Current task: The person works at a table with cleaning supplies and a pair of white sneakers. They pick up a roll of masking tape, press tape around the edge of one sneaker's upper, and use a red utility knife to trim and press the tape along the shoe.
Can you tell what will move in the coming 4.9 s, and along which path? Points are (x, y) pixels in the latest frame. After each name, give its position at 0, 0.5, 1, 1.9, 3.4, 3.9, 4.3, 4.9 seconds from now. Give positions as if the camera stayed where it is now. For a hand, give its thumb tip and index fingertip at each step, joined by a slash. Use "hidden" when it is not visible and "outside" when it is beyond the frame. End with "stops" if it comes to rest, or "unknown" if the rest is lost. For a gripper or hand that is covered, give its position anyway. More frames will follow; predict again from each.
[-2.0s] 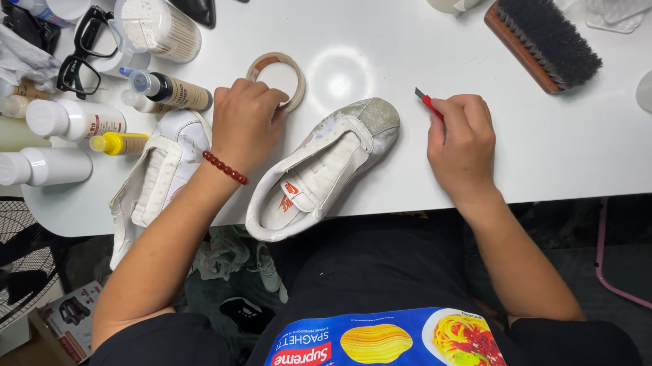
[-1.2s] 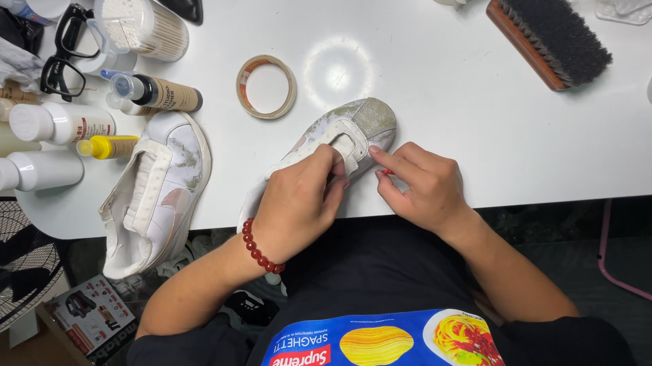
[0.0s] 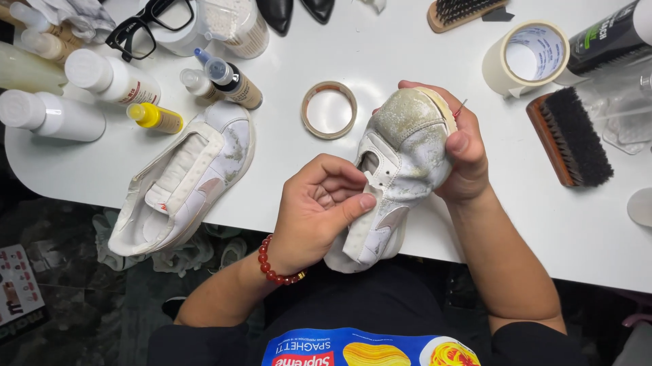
white sneaker with worn olive toe: (395, 175) (395, 177) (398, 181) (395, 183) (396, 188) stops
red utility knife: (457, 113) (454, 121) (457, 122) (459, 130) (461, 136) (465, 139) (465, 143) (471, 148)
left hand: (367, 201)/(362, 176) (366, 197)/(339, 186) (372, 202)/(373, 190) (374, 198)/(371, 189) (366, 207)/(359, 174) (367, 214)/(369, 175) (375, 208)/(368, 168) (381, 209)/(359, 160)
right hand: (454, 138)/(401, 85) (451, 154)/(402, 93) (456, 159)/(403, 96) (451, 168)/(404, 101) (454, 173)/(408, 104) (457, 177)/(411, 106) (449, 173)/(414, 108) (458, 186)/(417, 111)

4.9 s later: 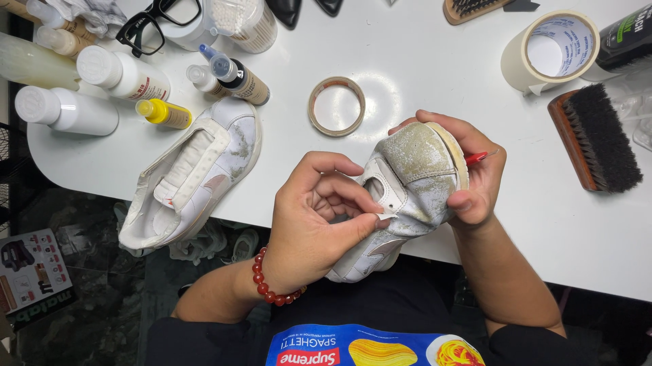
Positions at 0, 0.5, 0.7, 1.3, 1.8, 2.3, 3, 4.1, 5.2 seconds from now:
white sneaker with worn olive toe: (401, 197) (399, 204) (398, 205) (403, 202) (405, 205) (404, 202) (397, 204) (385, 204) (384, 203)
red utility knife: (475, 159) (479, 165) (480, 169) (484, 164) (485, 174) (484, 165) (500, 185) (484, 183) (461, 173)
left hand: (380, 218)/(359, 168) (372, 232)/(351, 181) (371, 231)/(355, 201) (369, 235)/(375, 223) (378, 229)/(387, 221) (386, 222)/(390, 198) (385, 237)/(366, 203) (385, 245)/(358, 209) (377, 224)/(356, 212)
right hand: (460, 200)/(420, 117) (459, 215)/(419, 123) (461, 223)/(421, 127) (464, 220)/(425, 125) (461, 226)/(429, 128) (461, 214)/(428, 123) (468, 246)/(448, 139) (448, 250)/(436, 149) (433, 226)/(412, 139)

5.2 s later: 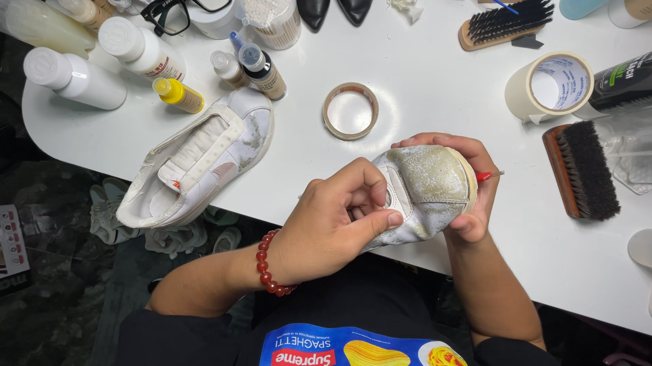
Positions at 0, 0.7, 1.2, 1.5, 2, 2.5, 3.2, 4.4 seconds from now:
white sneaker with worn olive toe: (405, 198) (408, 198) (413, 203) (415, 198) (416, 192) (423, 185) (419, 179) (430, 163)
red utility knife: (484, 176) (495, 159) (514, 184) (537, 207) (544, 202) (554, 186) (558, 175) (564, 146)
left hand: (397, 218)/(378, 204) (379, 239)/(395, 193) (400, 239)/(391, 215) (400, 233)/(397, 223) (388, 229)/(398, 202) (349, 221)/(352, 195) (346, 210)/(347, 191) (373, 211)/(367, 206)
right hand: (453, 223)/(436, 142) (472, 206)/(444, 131) (479, 240)/(468, 150) (478, 262)/(499, 167) (481, 250)/(509, 156) (498, 227)/(520, 139) (509, 213)/(526, 131) (529, 182)/(527, 96)

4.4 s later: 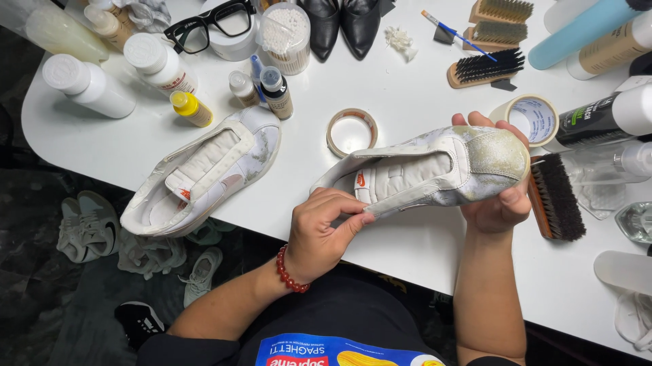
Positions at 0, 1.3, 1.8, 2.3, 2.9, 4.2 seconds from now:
white sneaker with worn olive toe: (423, 173) (397, 217) (389, 218) (384, 222) stops
narrow masking tape roll: (351, 133) (351, 133) (377, 128) (439, 143) (432, 157) (410, 134)
red utility knife: (534, 163) (471, 165) (453, 154) (491, 187) (488, 184) (474, 177)
left hand: (371, 218)/(364, 213) (361, 174)/(353, 162) (359, 115)/(359, 106) (423, 125)/(426, 109) (419, 190)/(433, 157) (437, 165)/(441, 152)
right hand: (507, 192)/(502, 121) (450, 139)/(438, 142) (433, 142)/(432, 150) (450, 169)/(463, 147) (448, 161)/(461, 140) (438, 169)/(441, 167)

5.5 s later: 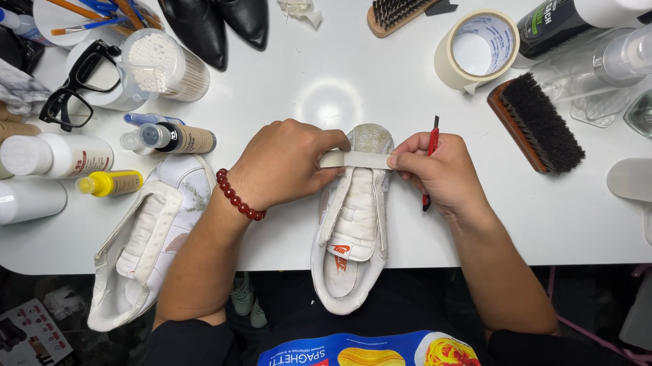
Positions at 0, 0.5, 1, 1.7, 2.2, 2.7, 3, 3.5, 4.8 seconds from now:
red utility knife: (431, 158) (430, 157) (432, 150) (424, 151) (427, 156) (411, 142) (410, 144) (416, 145) (409, 150)
left hand: (344, 169)/(344, 150) (340, 168)/(335, 150) (339, 169)/(349, 153) (337, 169)/(347, 157) (333, 171)/(343, 157) (328, 169)/(322, 155) (327, 165)/(322, 152) (325, 170)/(326, 153) (322, 160)/(323, 157)
right hand: (392, 158)/(393, 159) (392, 160)/(393, 160) (392, 154)/(395, 150) (386, 157)/(393, 153) (389, 154)/(393, 145) (371, 158)/(379, 147) (368, 158)/(376, 143) (376, 151)/(380, 140) (374, 156)/(376, 154)

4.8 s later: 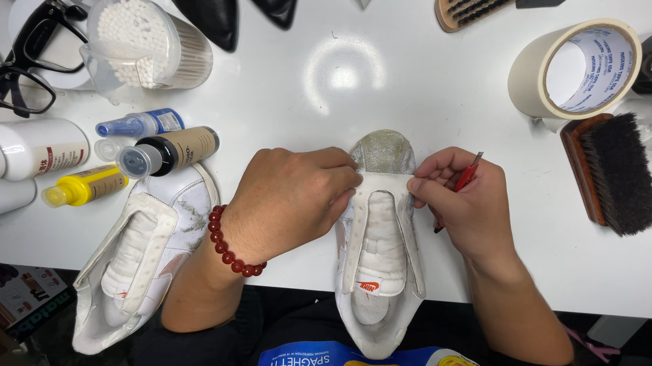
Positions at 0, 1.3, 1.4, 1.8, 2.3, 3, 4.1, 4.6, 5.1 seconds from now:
red utility knife: (461, 184) (467, 189) (469, 190) (472, 191) (472, 193) (470, 195) (481, 196) (478, 196) (462, 204)
right hand: (413, 180)/(416, 177) (418, 188)/(420, 184) (420, 189)/(422, 184) (423, 189)/(425, 184) (421, 192)/(423, 188) (422, 192)/(424, 187) (435, 188)/(435, 180) (430, 186)/(428, 180) (428, 187)/(420, 179)

